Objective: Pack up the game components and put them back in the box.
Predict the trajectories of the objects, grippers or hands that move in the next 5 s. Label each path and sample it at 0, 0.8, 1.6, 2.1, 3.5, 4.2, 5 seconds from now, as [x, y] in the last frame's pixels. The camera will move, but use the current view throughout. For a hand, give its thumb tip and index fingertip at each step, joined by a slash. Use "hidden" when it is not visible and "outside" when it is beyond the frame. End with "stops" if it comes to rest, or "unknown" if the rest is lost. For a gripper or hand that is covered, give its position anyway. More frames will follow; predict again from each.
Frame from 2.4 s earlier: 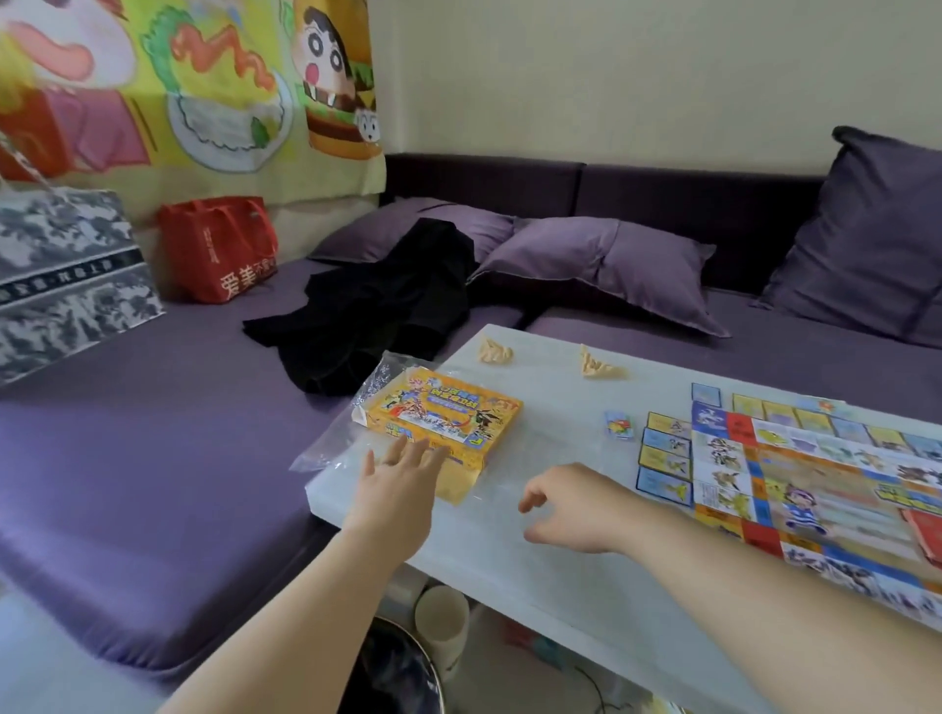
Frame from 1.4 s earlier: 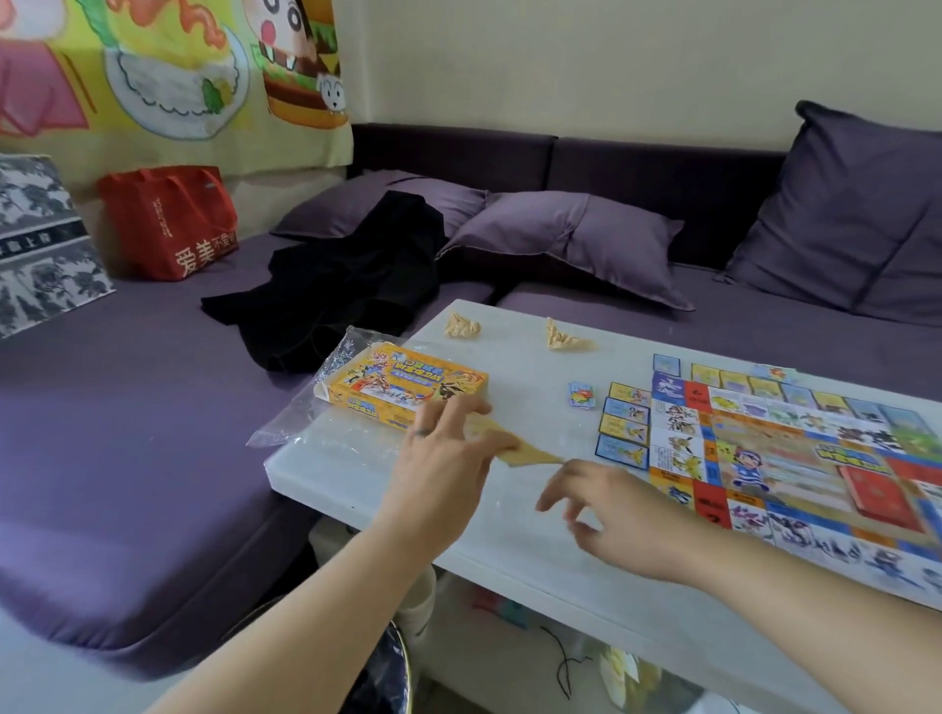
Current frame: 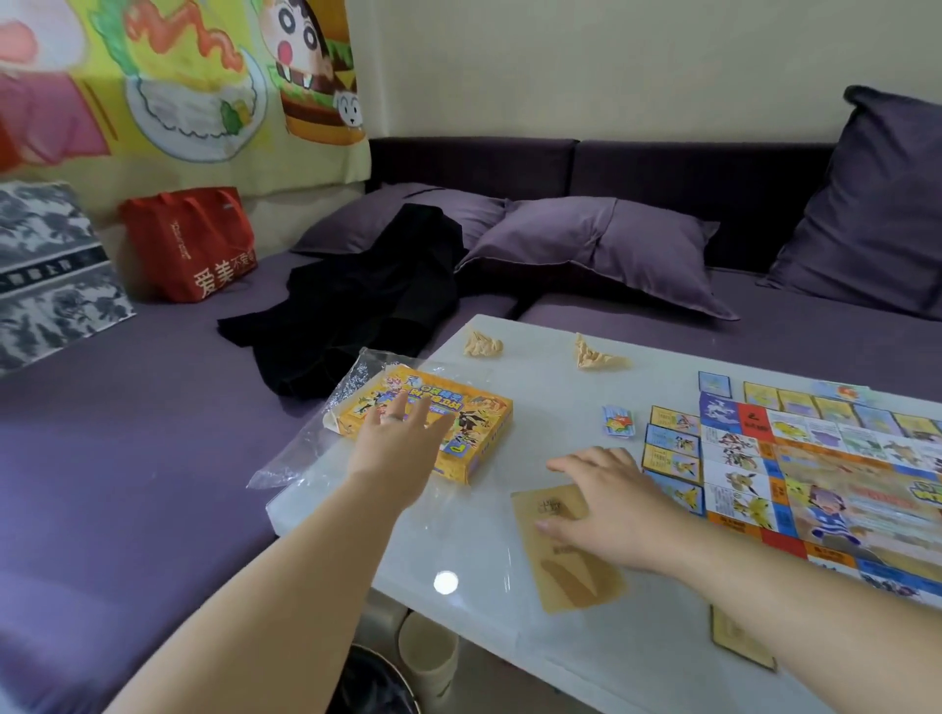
orange game box: [427, 418] [430, 416] [483, 265] [486, 343] [422, 427] [424, 423] [396, 425]
tan instruction leaflet: [567, 548] [568, 537] [568, 537] [568, 537] [568, 537] [560, 490] [553, 441]
clear plastic tray: [552, 567] [566, 554] [566, 554] [566, 554] [566, 554] [546, 535] [540, 482]
left hand: [410, 452]/[450, 399] [377, 400]/[363, 379] [441, 330]/[449, 318] [412, 402]/[421, 319] [392, 431]/[399, 415] [388, 427]/[398, 411] [385, 436]/[394, 416]
right hand: [530, 511]/[538, 447] [457, 458]/[471, 421] [461, 331]/[477, 333] [544, 335]/[521, 324] [570, 537]/[607, 478] [473, 560]/[541, 483] [524, 524]/[525, 406]

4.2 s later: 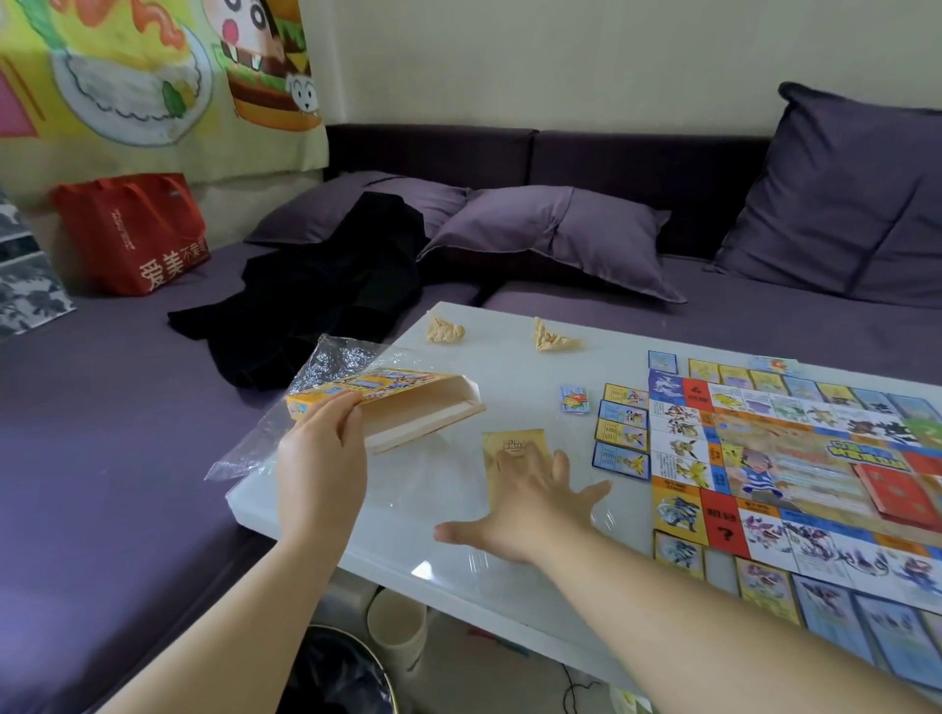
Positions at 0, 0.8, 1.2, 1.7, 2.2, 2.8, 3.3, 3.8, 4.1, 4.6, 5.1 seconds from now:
orange game box: [383, 402] [355, 405] [380, 398] [385, 396] [379, 399] [376, 410] [375, 417] [355, 418] [377, 393] [377, 387] [452, 382]
tan instruction leaflet: [517, 462] [505, 411] [458, 464] [483, 453] [480, 456] [475, 455] [475, 452] [453, 466] [462, 449] [470, 417] hidden
clear plastic tray: [508, 508] [498, 455] [477, 489] [503, 497] [503, 491] [495, 490] [498, 486] [482, 500] [487, 487] [501, 439] [510, 456]
left hand: [347, 408]/[358, 393] [345, 417]/[353, 397] [331, 431]/[354, 398] [376, 424]/[390, 405] [381, 441]/[389, 413] [340, 441]/[334, 384] [372, 439]/[372, 389] [353, 425]/[326, 431] [388, 417]/[373, 401] [387, 406]/[378, 399] [472, 403]/[472, 387]
right hand: [434, 531]/[500, 457] [477, 488]/[478, 381] [461, 550]/[425, 439] [469, 517]/[450, 427] [477, 517]/[449, 438] [465, 499]/[442, 436] [463, 497]/[443, 432] [446, 524]/[424, 438] [453, 519]/[439, 394] [519, 543]/[459, 430] [512, 553]/[488, 440]

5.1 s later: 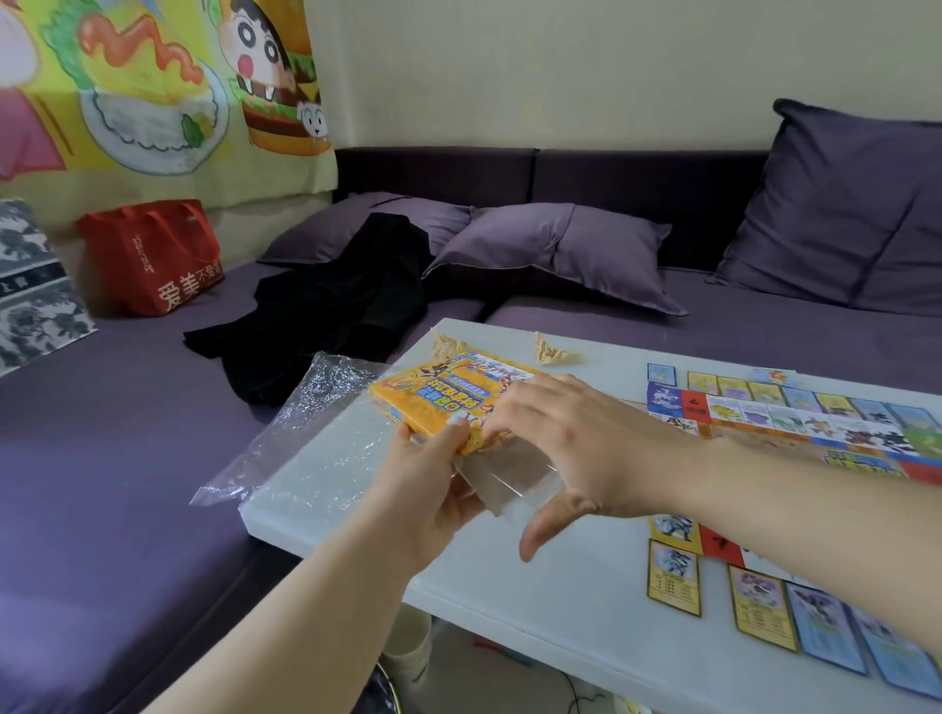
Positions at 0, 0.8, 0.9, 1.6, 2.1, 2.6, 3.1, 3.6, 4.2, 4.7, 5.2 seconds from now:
orange game box: [453, 397] [487, 399] [487, 401] [514, 419] [577, 429] [597, 506] [589, 503] [590, 502] [577, 508] [570, 502] [575, 383]
left hand: [472, 418]/[472, 402] [490, 426]/[498, 411] [490, 427]/[497, 412] [447, 423]/[464, 432] [502, 377]/[541, 404] [538, 469]/[534, 480] [540, 431]/[557, 475] [551, 455]/[552, 484] [554, 454]/[563, 473] [565, 447]/[569, 473] [573, 363]/[568, 360]
right hand: [508, 560]/[486, 453] [510, 430]/[508, 363] [508, 424]/[508, 363] [546, 420]/[546, 408] [659, 407]/[647, 397] [651, 431]/[632, 392] [627, 417]/[618, 428] [612, 428]/[621, 428] [550, 432]/[534, 444] [535, 434]/[566, 425] [636, 310]/[642, 333]

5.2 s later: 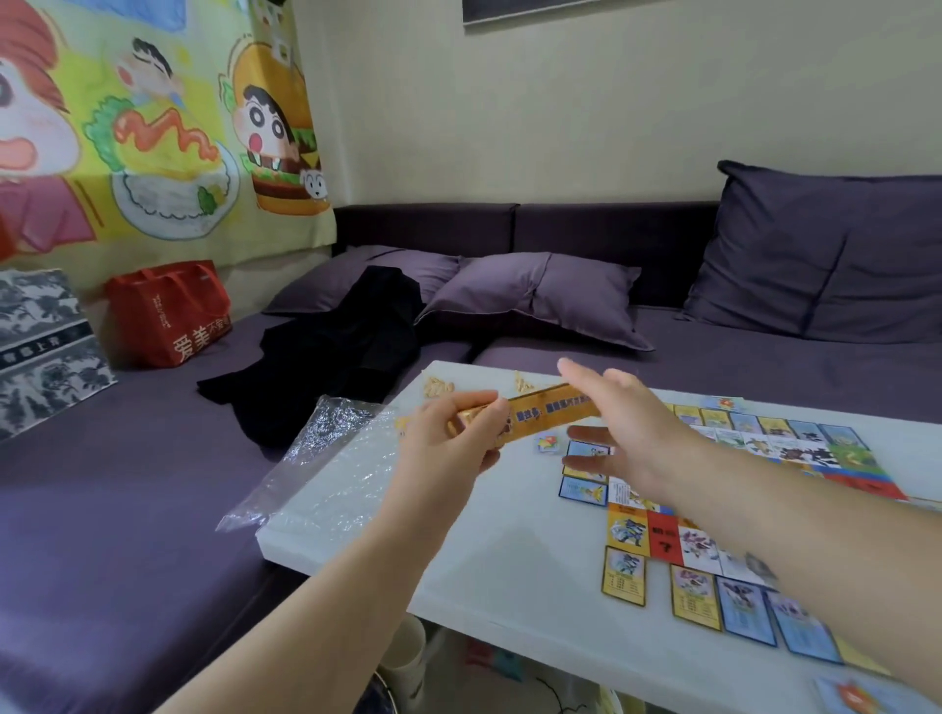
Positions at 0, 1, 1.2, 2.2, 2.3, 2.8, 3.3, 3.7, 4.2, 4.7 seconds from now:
orange game box: [515, 414] [573, 347] [559, 360] [462, 377] stops
clear plastic wrapper: [316, 465] [316, 465] [316, 465] [316, 465] [316, 465] [376, 503] [374, 520] [387, 542] [419, 603] [372, 612]
crumpled beige wad: [439, 389] [439, 389] [439, 389] [437, 405] [436, 403] [424, 384] [363, 499] [370, 527] [336, 536] [263, 626]
crumpled beige wad: [525, 384] [525, 384] [525, 384] [455, 403] [450, 405] [424, 385] [361, 492] [368, 526] [327, 552] [272, 658]
left hand: [507, 399]/[505, 397] [523, 391]/[533, 374] [512, 392]/[518, 369] [447, 406]/[443, 397] [448, 406]/[445, 393] [355, 424]/[350, 404] [334, 506]/[332, 467] [353, 566]/[357, 505] [330, 575]/[337, 526] [286, 625]/[291, 599]
right hand: [553, 360]/[571, 374] [584, 359]/[606, 346] [569, 375]/[587, 365] [455, 415]/[443, 398] [445, 421]/[431, 390] [435, 393]/[430, 393] [358, 518]/[360, 499] [376, 550]/[379, 535] [326, 570]/[312, 560] [327, 552]/[323, 526]

